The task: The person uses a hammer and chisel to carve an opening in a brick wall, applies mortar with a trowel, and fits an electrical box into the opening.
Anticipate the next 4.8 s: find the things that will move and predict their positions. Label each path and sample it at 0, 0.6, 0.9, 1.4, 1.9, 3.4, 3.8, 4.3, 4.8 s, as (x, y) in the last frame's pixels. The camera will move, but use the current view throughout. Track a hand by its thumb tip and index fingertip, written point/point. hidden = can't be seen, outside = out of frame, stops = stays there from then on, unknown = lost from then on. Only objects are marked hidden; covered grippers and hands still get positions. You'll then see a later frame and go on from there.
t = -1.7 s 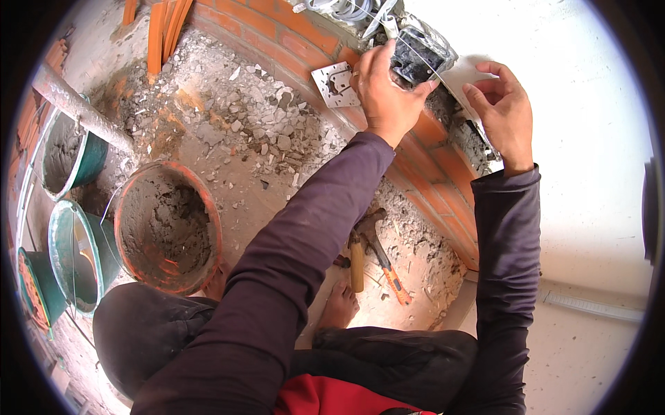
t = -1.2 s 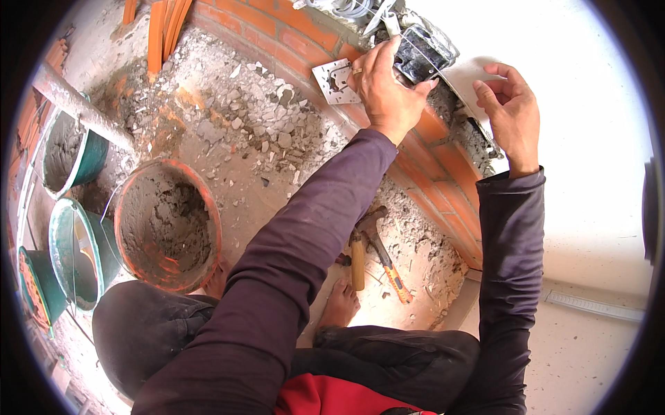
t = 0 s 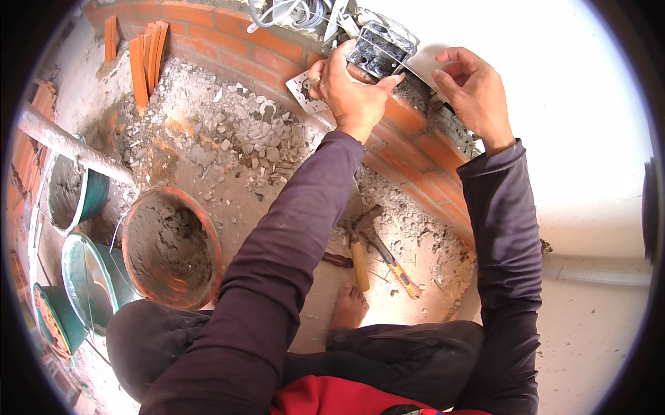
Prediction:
black square electrical box: (380, 52) (381, 52) (382, 51) (372, 90) (286, 177) (275, 194) stops
claw hammer with orange and black handle: (387, 252) (387, 252) (387, 252) (387, 252) (387, 252) (414, 246) (455, 253) (454, 283) (378, 279)
red steel chisel: (338, 259) (338, 259) (338, 259) (338, 259) (338, 259) (292, 239) (360, 121) (391, 108) (379, 91)
left hand: (398, 81)/(355, 44) (396, 79)/(351, 46) (392, 79)/(347, 44) (378, 109)/(342, 74) (291, 194)/(273, 160) (295, 265)/(285, 264) (378, 125)/(366, 154) (407, 115)/(397, 135) (392, 83)/(394, 104)
right hand: (438, 73)/(440, 60) (434, 72)/(437, 61) (433, 71)/(437, 59) (439, 53)/(443, 47) (345, 150)/(350, 154) (410, 257)/(420, 249) (439, 267)/(432, 252) (427, 313)/(432, 284) (372, 303)/(403, 270)

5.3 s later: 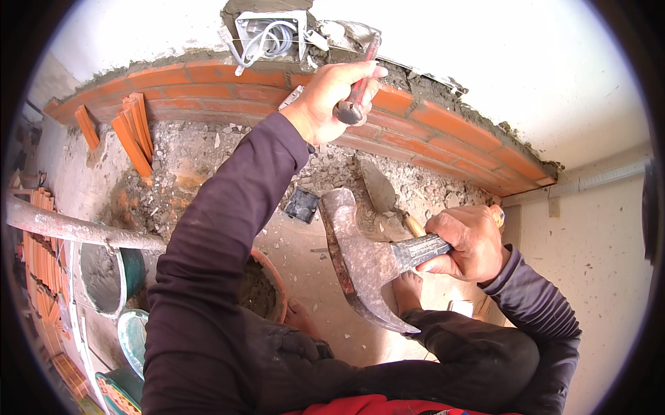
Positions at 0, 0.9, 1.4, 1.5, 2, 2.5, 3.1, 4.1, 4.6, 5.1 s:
claw hammer with orange and black handle: (414, 252) (432, 190) (451, 205) (457, 218) (474, 236) (478, 203) (476, 223) (461, 185) (470, 237) (447, 230)
red steel chisel: (363, 79) (378, 77) (386, 85) (389, 87) (400, 79) (398, 81) (400, 74) (396, 68) (397, 83) (389, 86)
left hand: (368, 61)/(386, 75) (392, 68)/(399, 78) (395, 74)/(402, 99) (395, 69)/(403, 89) (405, 63)/(410, 78) (403, 65)/(408, 81) (396, 52)/(406, 69) (377, 45)/(400, 64) (396, 62)/(405, 79) (395, 67)/(396, 85)
right hand: (416, 276)/(432, 235) (432, 212)/(463, 187) (443, 233)/(469, 202) (444, 246)/(470, 210) (456, 231)/(477, 202) (469, 224)/(480, 197) (460, 247)/(480, 212) (452, 208)/(464, 193) (451, 260)/(476, 215) (440, 226)/(464, 202)

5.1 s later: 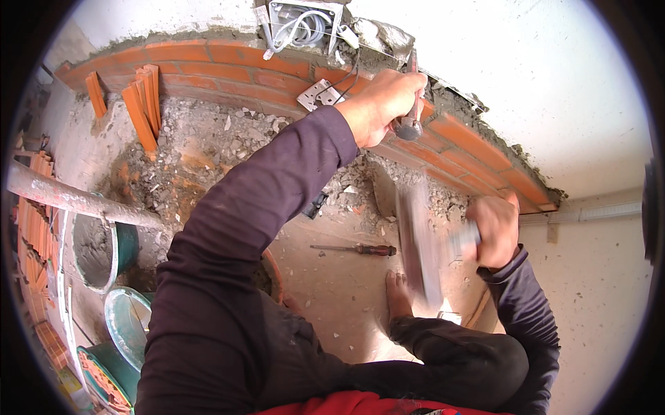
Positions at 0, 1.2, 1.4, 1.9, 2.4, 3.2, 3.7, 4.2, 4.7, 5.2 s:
claw hammer with orange and black handle: (452, 244) (462, 258) (465, 202) (509, 236) (485, 204) (477, 191) (493, 234) (466, 211) (463, 212) (456, 195)
red steel chisel: (414, 93) (414, 85) (418, 81) (423, 78) (420, 79) (413, 68) (414, 79) (412, 78) (409, 82) (409, 75)
left hand: (424, 77)/(423, 95) (426, 74)/(426, 90) (431, 71)/(433, 87) (422, 54)/(432, 74) (415, 56)/(423, 76) (424, 58)/(427, 74) (426, 73)/(425, 85) (425, 69)/(425, 85) (424, 77)/(420, 95) (423, 70)/(422, 84)
right hand: (448, 240)/(473, 219) (448, 266)/(477, 229) (460, 230)/(480, 211) (485, 242)/(496, 217) (474, 224)/(479, 203) (472, 210)/(468, 195) (475, 252)/(485, 224) (454, 229)/(476, 197) (454, 237)/(474, 210) (451, 217)/(470, 200)

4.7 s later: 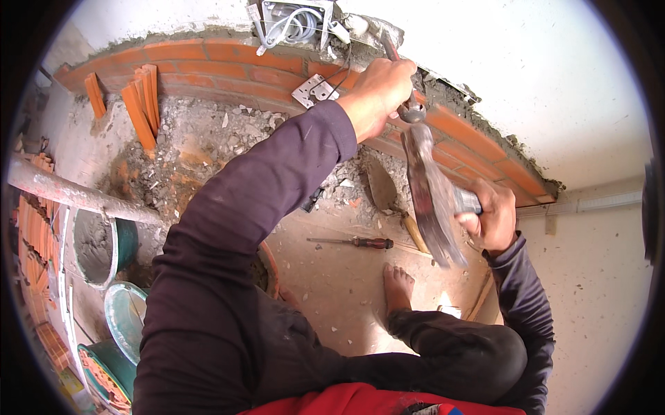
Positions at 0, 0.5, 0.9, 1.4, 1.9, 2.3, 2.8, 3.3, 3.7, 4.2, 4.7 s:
claw hammer with orange and black handle: (457, 199) (450, 182) (440, 187) (441, 248) (432, 185) (440, 208) (434, 244) (441, 225) (431, 217) (431, 213) (435, 212)
red steel chisel: (400, 73) (401, 65) (393, 69) (388, 64) (383, 63) (392, 63) (376, 98) (337, 234) (342, 259) (341, 279) (350, 271)
left hand: (414, 68)/(411, 85) (413, 60)/(412, 74) (405, 62)/(403, 77) (400, 55)/(398, 67) (387, 49)/(387, 65) (393, 42)/(400, 58) (390, 94)/(387, 116) (345, 249)/(331, 256) (339, 278)/(326, 274) (328, 291)/(324, 284) (350, 232)/(342, 219)
right hand: (448, 223)/(469, 198) (445, 203)/(464, 188) (439, 210)/(461, 190) (433, 239)/(463, 201) (432, 208)/(454, 187) (433, 235)/(456, 201) (431, 257)/(453, 226) (435, 227)/(447, 228) (429, 219)/(439, 217) (429, 218)/(437, 215) (431, 207)/(434, 206)

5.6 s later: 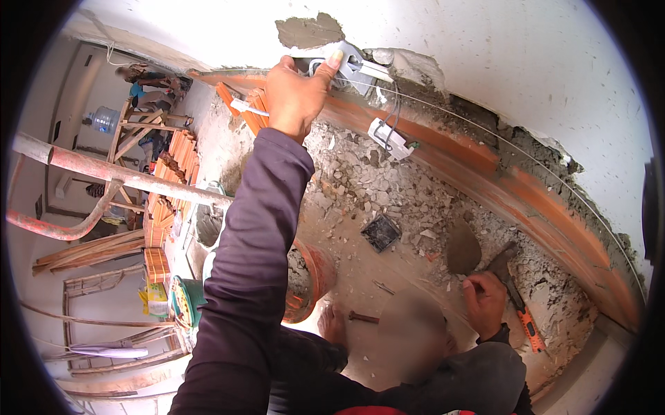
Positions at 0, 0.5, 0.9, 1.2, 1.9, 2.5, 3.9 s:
left hand: (339, 59)/(316, 72) (340, 60)/(303, 61) (341, 55)/(325, 35) (336, 53)/(330, 34) (339, 50)/(340, 34) (338, 56)/(342, 40) (248, 353)/(278, 356)
right hand: (468, 283)/(469, 282) (455, 280)/(456, 280) (465, 284)/(466, 283) (463, 282)/(464, 281) (458, 286)/(459, 286) (459, 289)/(461, 288) (383, 247)/(374, 211)

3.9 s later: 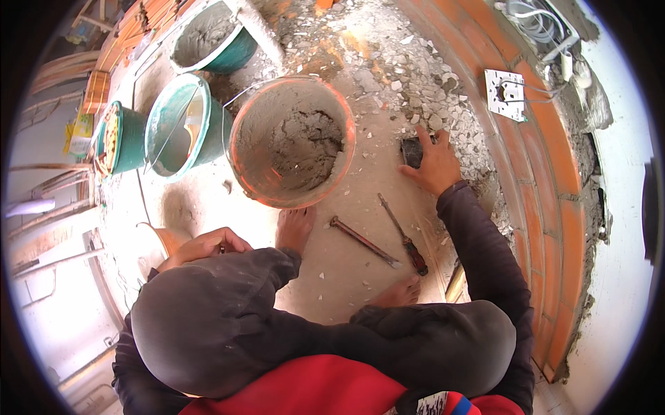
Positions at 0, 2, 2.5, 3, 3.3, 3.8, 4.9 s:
black square electrical box: (415, 151) (146, 152) (151, 147) (168, 151) (176, 156) stops
trowel with wooden handle: (456, 275) hidden (480, 58) (155, 40) (177, 38) (172, 44) (172, 44)
left hand: (211, 243)/(246, 252) (117, 171)/(142, 133) (132, 161)/(144, 136) (148, 168)/(166, 137) (155, 172)/(177, 140) stops
right hand: (408, 167)/(422, 128) (491, 263)/(499, 263) (496, 137)/(500, 128) (215, 4)/outside (223, 13)/(232, 8) (222, 17)/(224, 11) (222, 12)/(227, 5)

